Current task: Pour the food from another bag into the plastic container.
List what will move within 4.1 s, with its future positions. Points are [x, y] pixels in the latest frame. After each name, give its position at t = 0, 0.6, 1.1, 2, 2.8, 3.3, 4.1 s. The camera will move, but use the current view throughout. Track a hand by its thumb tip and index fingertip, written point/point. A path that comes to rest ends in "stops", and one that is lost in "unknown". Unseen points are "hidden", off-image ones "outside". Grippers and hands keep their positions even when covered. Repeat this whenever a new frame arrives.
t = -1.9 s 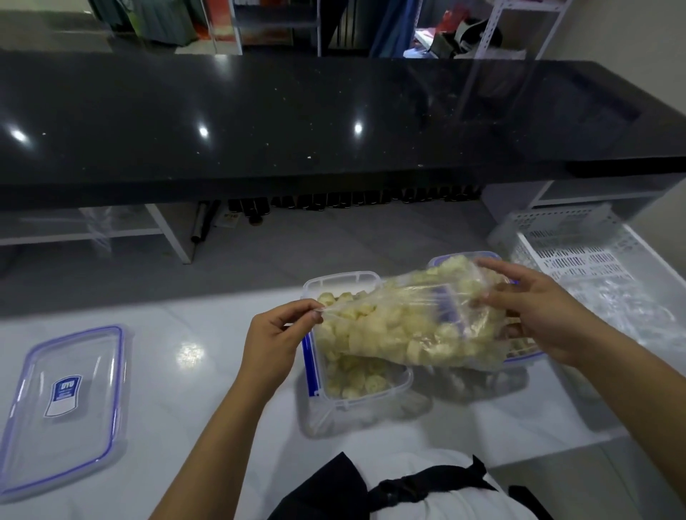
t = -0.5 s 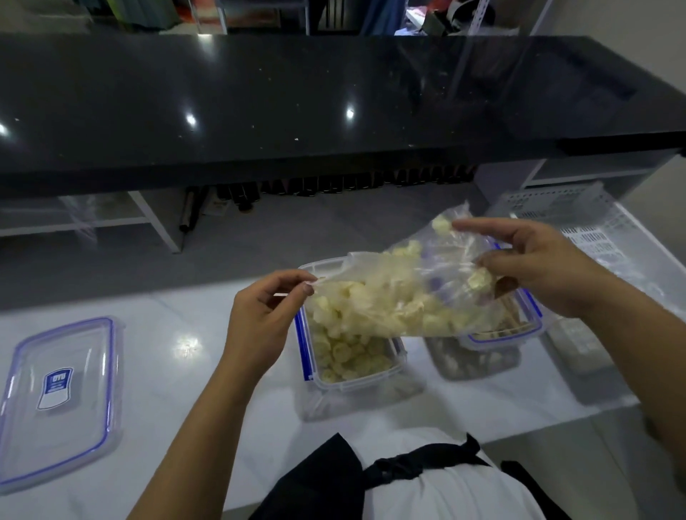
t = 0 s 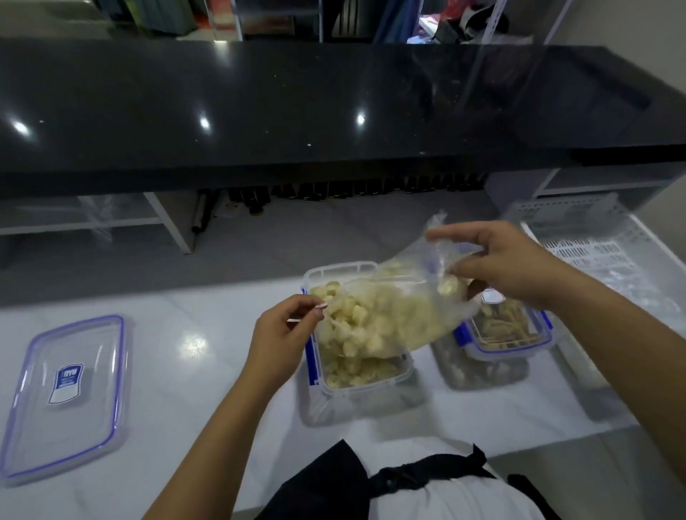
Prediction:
clear plastic bag: [399, 302] [381, 300] [372, 312] [381, 310] [383, 303] [392, 292] [378, 277]
plastic container of pale round food pieces: [356, 338] [356, 338] [356, 328] [353, 349] [359, 352] stops
left hand: [317, 308]/[324, 304] [321, 311]/[325, 308] [322, 337]/[299, 306] [302, 295]/[324, 288] [357, 295]/[358, 284] [346, 289]/[350, 282] [322, 279]/[336, 270]
right hand: [454, 270]/[424, 232] [418, 261]/[384, 222] [392, 287]/[377, 245] [422, 310]/[422, 303] [430, 308]/[419, 308] [421, 318]/[419, 320] [438, 274]/[423, 287]

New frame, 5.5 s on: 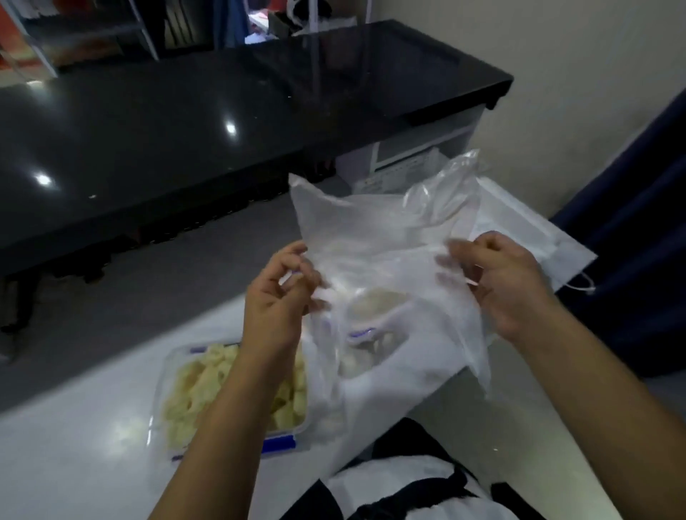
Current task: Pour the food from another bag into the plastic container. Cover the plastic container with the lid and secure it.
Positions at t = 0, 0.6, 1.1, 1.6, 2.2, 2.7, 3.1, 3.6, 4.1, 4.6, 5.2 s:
clear plastic bag: [388, 252] [494, 241] [465, 259] [478, 253] [446, 239] stops
plastic container of pale round food pieces: [230, 399] [230, 399] [230, 399] [230, 399] [230, 399] [193, 411] [134, 439] [89, 455] [89, 455] [89, 455] [138, 438]
clear lid with blue rim: outside outside outside outside outside outside outside [18, 499] [125, 436] [211, 434] [168, 428]
left hand: [311, 278]/[308, 277] [475, 259]/[454, 220] [466, 251]/[442, 229] [487, 254]/[453, 228] [275, 411]/[199, 407] outside outside outside [108, 460]/[92, 410] [40, 481]/outside [135, 476]/[106, 459]
right hand: [442, 250]/[471, 255] [516, 231]/[509, 218] [465, 242]/[451, 220] [474, 234]/[455, 223] [322, 414]/[281, 323] [196, 475]/[196, 360] [113, 474]/[158, 376] [93, 439]/[72, 425] outside/[146, 352] [223, 508]/[194, 382] [173, 498]/[152, 378]

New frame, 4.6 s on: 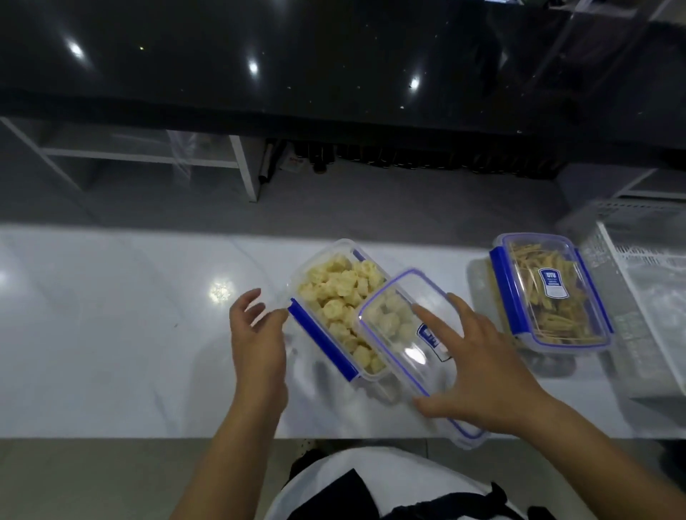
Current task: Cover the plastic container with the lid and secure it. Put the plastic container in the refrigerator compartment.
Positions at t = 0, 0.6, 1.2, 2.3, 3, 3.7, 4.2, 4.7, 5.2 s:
plastic container of pale round food pieces: [348, 311] [347, 314] [348, 314] [359, 321] [363, 329] [363, 339] [465, 341] outside outside
clear lid with blue rim: [427, 348] [387, 322] [381, 326] [360, 313] [359, 321] [362, 331] [463, 333] outside outside
left hand: [282, 302]/[262, 286] [324, 337]/[302, 312] [320, 340]/[298, 311] [338, 329]/[305, 294] [335, 333]/[303, 290] [346, 352]/[314, 299] [434, 358]/[411, 291] outside outside
right hand: [411, 407]/[418, 300] [371, 374]/[381, 277] [357, 379]/[371, 296] [351, 331]/[355, 289] [394, 318]/[392, 299] [402, 359]/[411, 327] [503, 371]/[513, 338] outside outside

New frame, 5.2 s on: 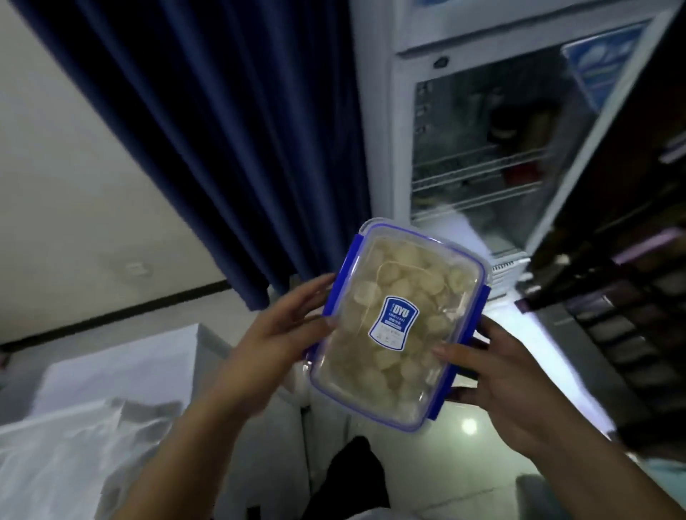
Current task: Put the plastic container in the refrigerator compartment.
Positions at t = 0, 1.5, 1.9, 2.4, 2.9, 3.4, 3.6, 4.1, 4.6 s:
plastic container of pale round food pieces: [397, 324] outside outside outside [565, 185] [503, 131] [511, 121] [513, 103] [505, 104]
clear lid with blue rim: [394, 324] outside outside outside [567, 178] [502, 124] [509, 115] [511, 98] [505, 100]
glass refrigerator door: [504, 155] [610, 176] outside outside stops
left hand: [337, 327]/[335, 277] [620, 251]/[595, 222] outside outside [512, 230]/[512, 211] [471, 175]/[463, 165] [480, 159]/[467, 157] [505, 158]/[493, 139] [494, 167]/[483, 143]
right hand: [433, 359]/[429, 321] outside outside outside [585, 238]/[592, 218] [513, 187]/[524, 158] [522, 166]/[524, 143] [516, 153]/[512, 136] [512, 163]/[507, 141]

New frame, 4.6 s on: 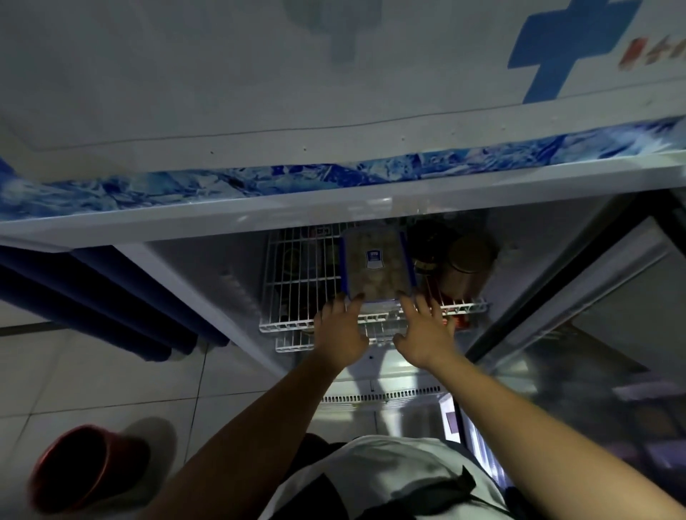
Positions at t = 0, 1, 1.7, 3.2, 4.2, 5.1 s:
left hand: [363, 338]/[361, 292] outside/[165, 497] unknown
right hand: [393, 335]/[399, 292] [211, 498]/[210, 434] outside unknown

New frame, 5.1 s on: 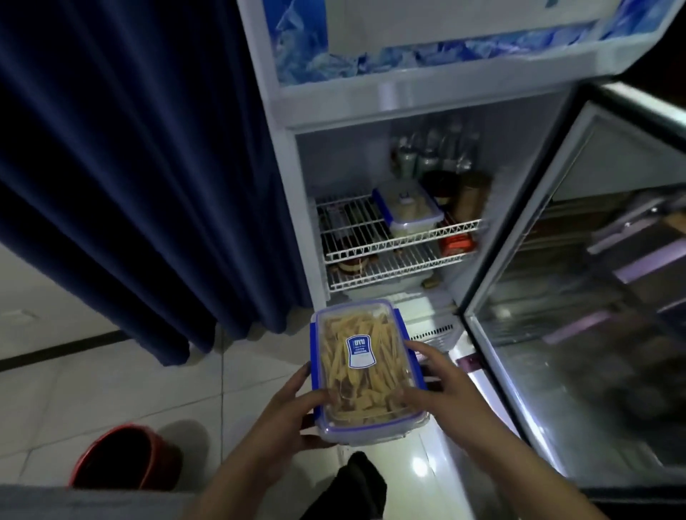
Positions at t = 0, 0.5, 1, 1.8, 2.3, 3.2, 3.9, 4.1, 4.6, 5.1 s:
lidded plastic container of yellow food sticks: [362, 367] [371, 264] [365, 234] [351, 211] [353, 213] [351, 217] [351, 217] [351, 217] [351, 217] hidden
glass refrigerator door: [595, 300] [595, 300] [595, 300] [595, 300] [595, 300] [595, 300] [588, 329] [584, 325] [478, 286] [434, 253]
left hand: [338, 402]/[325, 364] [353, 285]/[343, 266] [357, 241]/[346, 230] [352, 240]/[359, 213] [368, 258]/[362, 224] [418, 300]/[412, 250] outside outside [683, 316]/[676, 246] [456, 304]/[455, 226]
right hand: [396, 401]/[400, 347] [400, 288]/[401, 257] [394, 248]/[389, 226] [416, 233]/[412, 208] [420, 244]/[416, 214] [475, 290]/[488, 256] outside outside outside [460, 260]/[472, 181]

